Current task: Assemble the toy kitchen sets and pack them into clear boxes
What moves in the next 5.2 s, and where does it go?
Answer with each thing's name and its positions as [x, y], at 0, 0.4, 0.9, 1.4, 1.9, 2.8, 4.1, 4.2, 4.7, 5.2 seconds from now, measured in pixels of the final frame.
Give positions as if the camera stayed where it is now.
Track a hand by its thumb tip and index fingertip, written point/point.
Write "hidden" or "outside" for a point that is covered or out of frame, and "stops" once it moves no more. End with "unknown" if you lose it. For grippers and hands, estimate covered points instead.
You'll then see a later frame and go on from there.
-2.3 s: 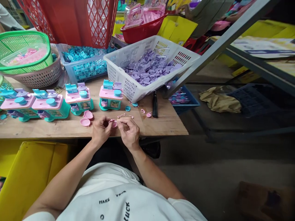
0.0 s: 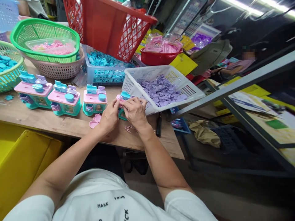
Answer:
pink toy sink basin: [94, 124] [95, 124] [105, 128] [113, 128] [109, 123] [114, 127] [117, 130] [118, 131] [115, 129] [93, 107]
small pink toy faucet: hidden [128, 128] [123, 129] [116, 125] [114, 127] [116, 126] [118, 129] [119, 130] [116, 127] hidden
left hand: [116, 109]/[121, 99] [98, 120]/[94, 115] [106, 127]/[107, 125] [120, 127]/[116, 127] [113, 120]/[112, 122] [115, 127]/[114, 128] [114, 131]/[118, 131] [114, 133]/[119, 132] [114, 130]/[115, 131] [92, 102]/[94, 108]
right hand: [122, 104]/[120, 106] [130, 128]/[129, 128] [123, 130]/[121, 127] [117, 123]/[117, 124] [115, 127]/[115, 128] [117, 127]/[116, 129] [119, 130]/[119, 134] [119, 131]/[119, 135] [117, 129]/[115, 132] [95, 109]/[93, 106]

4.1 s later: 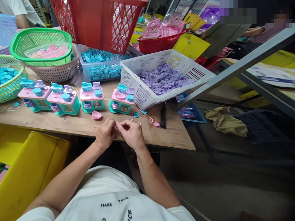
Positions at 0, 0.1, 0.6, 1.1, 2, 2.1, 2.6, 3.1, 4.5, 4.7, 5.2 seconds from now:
pink toy sink basin: [115, 125] [116, 126] [112, 123] [89, 103] [88, 97] [88, 97] [88, 94] stops
pink toy sink basin: [96, 115] [96, 115] [96, 115] [96, 115] [96, 115] [96, 115] [100, 113] [104, 110] [114, 124] [115, 125] [76, 116]
small pink toy faucet: hidden hidden hidden hidden hidden hidden [135, 119] [134, 118] [114, 122] [115, 123] [75, 114]
left hand: [113, 126]/[117, 126] [113, 128]/[118, 127] [113, 125]/[114, 126] [86, 100]/[90, 106] [82, 101]/[85, 97] [83, 102]/[87, 96] [100, 111]/[99, 111] [107, 110]/[108, 111] [114, 125]/[114, 127] [114, 125]/[115, 127] [82, 118]/[83, 122]
right hand: [117, 124]/[117, 129] [118, 125]/[118, 129] [114, 124]/[114, 127] [91, 106]/[89, 104] [86, 96]/[86, 100] [91, 99]/[88, 99] [136, 121]/[133, 120] [134, 119]/[132, 121] [116, 124]/[117, 125] [115, 126]/[115, 128] [80, 124]/[77, 121]

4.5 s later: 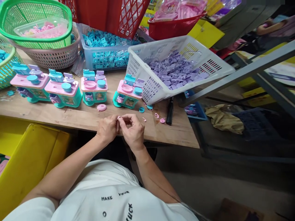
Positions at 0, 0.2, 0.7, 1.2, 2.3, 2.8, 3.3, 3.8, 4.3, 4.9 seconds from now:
pink toy sink basin: [118, 119] [119, 120] [78, 110] [55, 93] [59, 89] [54, 85] [60, 85] stops
pink toy sink basin: [101, 107] [101, 107] [101, 107] [101, 107] [101, 107] [101, 107] [106, 109] [111, 110] [114, 114] [115, 115]
small pink toy faucet: [119, 117] [119, 118] [77, 108] hidden hidden hidden hidden hidden hidden hidden
small pink toy faucet: hidden hidden hidden hidden hidden hidden [131, 116] [129, 114] [126, 110] [121, 117]
left hand: [117, 120]/[117, 122] [117, 120]/[118, 122] [85, 112]/[85, 116] [43, 92]/[49, 85] [58, 100]/[65, 95] [53, 97]/[62, 93] [104, 110]/[104, 109] [113, 107]/[112, 108] [120, 113]/[114, 112] [123, 114]/[119, 117]
right hand: [121, 119]/[121, 120] [120, 121]/[119, 123] [82, 118]/[79, 115] [55, 90]/[60, 95] [63, 92]/[68, 100] [59, 93]/[61, 98] [134, 115]/[131, 114] [130, 113]/[130, 115] [128, 111]/[121, 107] [122, 115]/[117, 113]

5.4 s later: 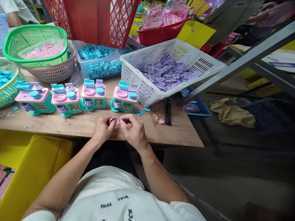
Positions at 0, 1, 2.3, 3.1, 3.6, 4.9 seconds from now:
pink toy sink basin: [114, 122] [113, 122] [13, 99] hidden hidden hidden
left hand: [116, 120]/[117, 124] [112, 123]/[114, 123] [13, 99]/[12, 94] [25, 105]/[33, 99] unknown
right hand: [121, 120]/[119, 121] [113, 123]/[111, 125] [16, 100]/[20, 99] [25, 107]/[31, 110] unknown

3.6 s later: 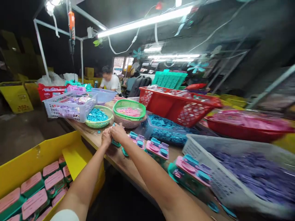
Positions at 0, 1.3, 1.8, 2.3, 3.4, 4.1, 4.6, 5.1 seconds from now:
pink and teal toy kitchen set: [191, 174] [191, 174] [191, 174] [191, 174] [191, 174] [192, 176] [195, 188] [204, 197]
pink toy sink basin: [188, 166] [188, 166] [188, 166] [188, 166] [188, 166] [195, 181] [201, 193] [217, 204]
clear plastic box cover: hidden [166, 84] [184, 117] hidden outside outside outside [262, 205]
clear plastic box cover: hidden [229, 93] [229, 125] [248, 146] [254, 164] stops

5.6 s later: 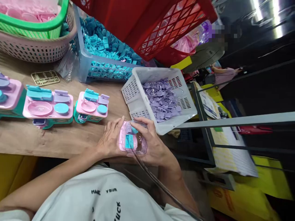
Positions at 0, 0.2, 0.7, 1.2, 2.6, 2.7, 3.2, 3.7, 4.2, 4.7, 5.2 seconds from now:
pink and teal toy kitchen set: [128, 138] [129, 138] [129, 138] [129, 137] [129, 137] [129, 137] [124, 130] [130, 99] [129, 103] stops
pink and teal toy kitchen set: [92, 107] [92, 107] [92, 107] [92, 107] [92, 107] [92, 107] [92, 107] [92, 107] [94, 105] [101, 121] [102, 130]
pink toy sink basin: [88, 107] [88, 107] [88, 107] [88, 107] [88, 107] [88, 107] hidden hidden hidden hidden [108, 139]
clear plastic box cover: [136, 140] [135, 140] [136, 140] [135, 138] [133, 136] [134, 137] [129, 131] [134, 95] [133, 97] stops
clear plastic box cover: [166, 97] [166, 97] [166, 97] [166, 97] [166, 97] [166, 97] [166, 97] [166, 97] [177, 104] [122, 137] [121, 144]
left hand: [131, 154]/[124, 116] [132, 151]/[123, 117] [131, 151]/[122, 116] [132, 151]/[123, 117] [133, 153]/[125, 119] [132, 152]/[125, 119] [125, 142]/[120, 113] [116, 128]/[118, 114] [101, 100]/[94, 81] [103, 115]/[91, 99] [102, 146]/[99, 107]
right hand: [127, 152]/[131, 124] [126, 151]/[129, 127] [127, 151]/[130, 127] [128, 153]/[126, 125] [127, 152]/[121, 123] [127, 153]/[122, 124] [123, 144]/[125, 115] [138, 104]/[143, 85] [177, 108]/[169, 105] [126, 135]/[125, 122] [125, 157]/[120, 133]

